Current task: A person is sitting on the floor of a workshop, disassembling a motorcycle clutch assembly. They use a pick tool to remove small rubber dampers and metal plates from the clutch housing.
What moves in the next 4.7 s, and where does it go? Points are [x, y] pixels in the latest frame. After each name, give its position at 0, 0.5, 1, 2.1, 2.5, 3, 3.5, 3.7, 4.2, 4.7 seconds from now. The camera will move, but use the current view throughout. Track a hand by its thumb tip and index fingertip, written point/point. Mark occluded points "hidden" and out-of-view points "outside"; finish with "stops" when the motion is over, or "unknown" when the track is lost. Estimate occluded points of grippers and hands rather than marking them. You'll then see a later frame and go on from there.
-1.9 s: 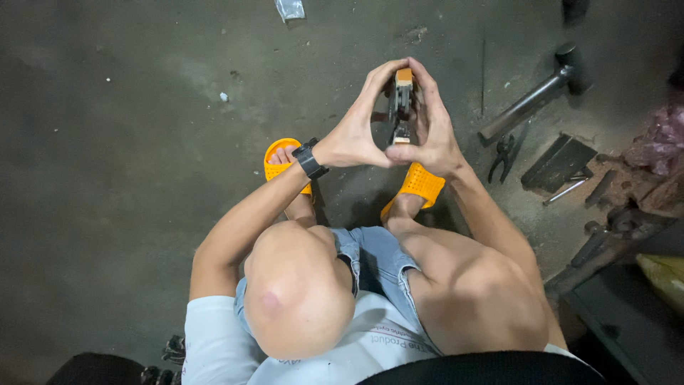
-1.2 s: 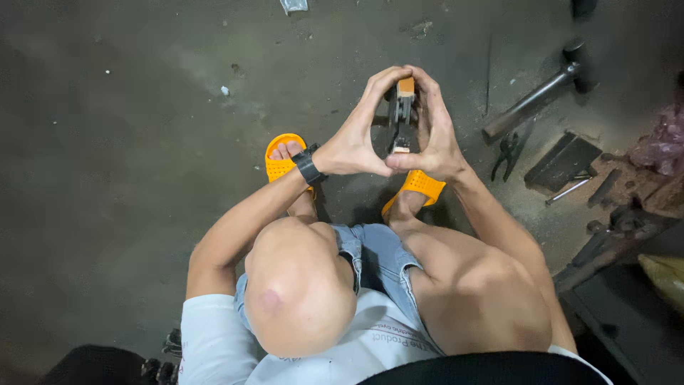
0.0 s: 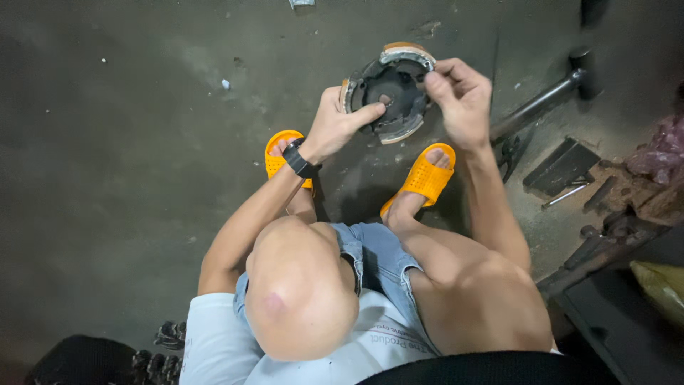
round three-shoe clutch assembly: [389, 94] [384, 103] [381, 100] [380, 102] [383, 104] [384, 107] [375, 103] [379, 98] [417, 77] [406, 89]
left hand: [384, 107]/[386, 101] [379, 114]/[382, 112] [376, 112]/[378, 108] [374, 114]/[378, 110] [374, 120]/[379, 113] [375, 118]/[380, 114] [372, 105]/[352, 110] [375, 101]/[364, 106] [395, 98]/[396, 70] [407, 140]/[399, 42]
right hand: [424, 78]/[425, 75] [416, 89]/[428, 86] [411, 98]/[417, 88] [415, 83]/[413, 82] [401, 88]/[402, 86] [441, 61]/[440, 38] [418, 82]/[413, 81] [426, 78]/[419, 67] [454, 56]/[412, 56] [399, 123]/[428, 41]

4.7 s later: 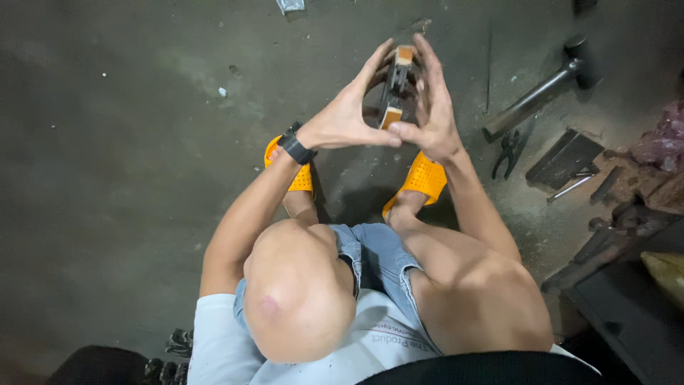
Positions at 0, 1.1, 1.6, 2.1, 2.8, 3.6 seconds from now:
round three-shoe clutch assembly: [397, 88] [415, 136] [410, 115] [420, 115] [404, 61] [424, 29]
left hand: [401, 139]/[389, 43] [416, 172]/[420, 84] [416, 163]/[417, 69] [423, 182]/[417, 71] [409, 118]/[388, 32] [382, 80]/[383, 55]
right hand: [391, 122]/[417, 40] [444, 136]/[409, 85] [404, 157]/[435, 56] [426, 142]/[416, 67] [385, 92]/[415, 20] outside

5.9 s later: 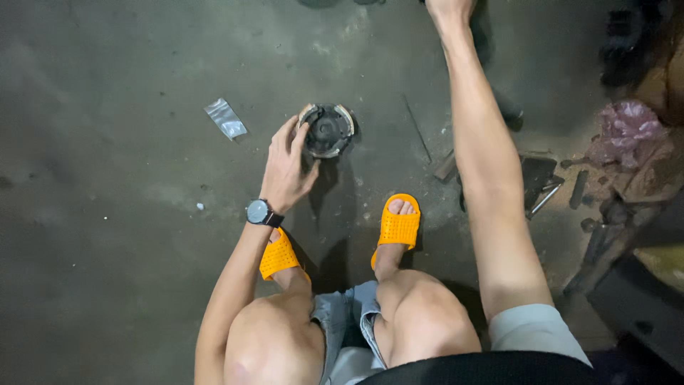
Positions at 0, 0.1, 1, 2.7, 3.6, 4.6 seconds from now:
round three-shoe clutch assembly: [327, 130] [323, 130] [317, 128] [316, 126] [317, 130] [320, 146]
thin metal pick tool: [417, 128] [417, 128] [417, 128] [417, 128] [417, 128] [396, 132]
left hand: [314, 161]/[306, 122] [316, 161]/[311, 133] [325, 143]/[320, 143] [330, 158]/[321, 138] [319, 148]/[318, 146] [318, 155]/[311, 127]

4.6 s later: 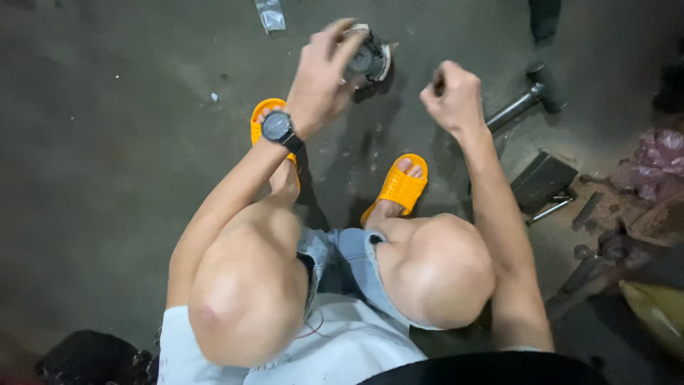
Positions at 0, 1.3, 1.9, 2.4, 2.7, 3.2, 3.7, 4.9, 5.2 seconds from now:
round three-shoe clutch assembly: [363, 58] [362, 55] [360, 52] [363, 49] [362, 55] [361, 43] [351, 53] [357, 57] [361, 57]
thin metal pick tool: [438, 83] [357, 70] [352, 64] [375, 53] [390, 46] [416, 34] [363, 57] hidden hidden
left hand: [356, 73]/[362, 33] [345, 60]/[342, 31] [340, 52]/[333, 38] [345, 46]/[339, 32] [349, 43]/[339, 32] [366, 64]/[358, 13] [341, 57]/[332, 24] [341, 53]/[337, 39] [346, 50]/[339, 39]
right hand: [433, 82]/[437, 79] [359, 78]/[354, 83] [352, 71]/[345, 75] [368, 52]/[383, 53] [363, 15]/[368, 14] [423, 41]/[423, 42] [373, 54]/[376, 60] [362, 67]/[356, 76] [358, 52]/[368, 48]

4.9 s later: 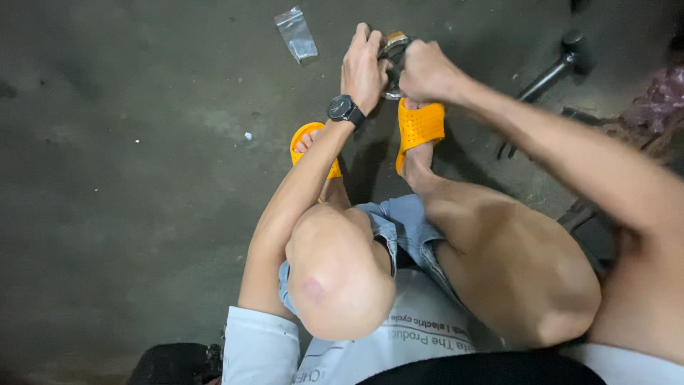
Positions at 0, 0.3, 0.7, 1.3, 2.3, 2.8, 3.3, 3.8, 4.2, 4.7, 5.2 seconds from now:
round three-shoe clutch assembly: [398, 66] [403, 67] [403, 71] [398, 71] [401, 74] [401, 72] [403, 73] [399, 52] [415, 43] [415, 43] [405, 51]
thin metal pick tool: hidden hidden [455, 67] [398, 58] [389, 77] [390, 74] [429, 69] [471, 63] [506, 58] stops
black pliers: [507, 149] [507, 149] [507, 149] [507, 149] [507, 149] [507, 149] [507, 149] [507, 149] [507, 149] [514, 128] [508, 60]
left hand: [377, 64]/[375, 52] [383, 60]/[378, 53] [401, 89]/[417, 40] [385, 71]/[381, 35] [380, 75]/[376, 61] [377, 72]/[371, 65] [379, 60]/[375, 55] [389, 30]/[381, 22] [384, 41]/[384, 29] [388, 31]/[390, 16] [412, 79]/[396, 15]
right hand: [409, 80]/[404, 90] [397, 61]/[406, 52] [482, 72]/[482, 76] [414, 67]/[418, 69] [398, 92]/[393, 97] [399, 87]/[391, 94] [401, 55]/[403, 52] [457, 113]/[454, 108] [545, 88]/[551, 79] [511, 138]/[526, 131] [504, 81]/[497, 79]

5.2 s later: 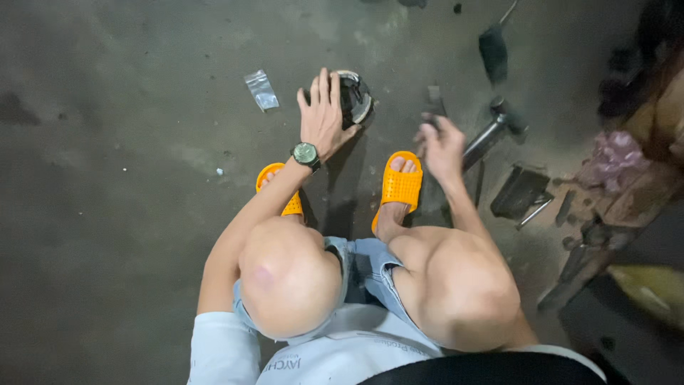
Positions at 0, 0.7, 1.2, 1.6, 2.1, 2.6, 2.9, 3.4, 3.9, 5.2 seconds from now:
round three-shoe clutch assembly: [346, 98] [336, 76] [338, 80] [336, 80] [339, 80] [335, 74] [332, 71] [337, 73] [336, 71] [330, 74]
black pliers: [435, 110] [386, 93] [364, 91] [376, 73] [372, 82] [363, 73] [357, 70] [406, 80] [408, 74] [408, 74]
dark metal ring plate: [411, 2] [411, 2] [411, 2] [411, 2] [411, 2] [411, 2] [411, 2] outside outside [336, 73]
left hand: [358, 124]/[335, 70] [354, 106]/[327, 50] [353, 106]/[331, 53] [345, 114]/[335, 46] [356, 98]/[330, 48] [354, 101]/[323, 40] [352, 78]/[319, 41] [353, 94]/[323, 45] [351, 95]/[322, 42] [310, 73]/[303, 79]
right hand: [429, 125]/[424, 123] [382, 90]/[373, 83] [357, 85]/[348, 84] [379, 66]/[369, 65] [368, 82]/[358, 75] [370, 67]/[364, 64] [353, 60]/[350, 64] [394, 51]/[412, 55] outside [349, 77]/[354, 73]

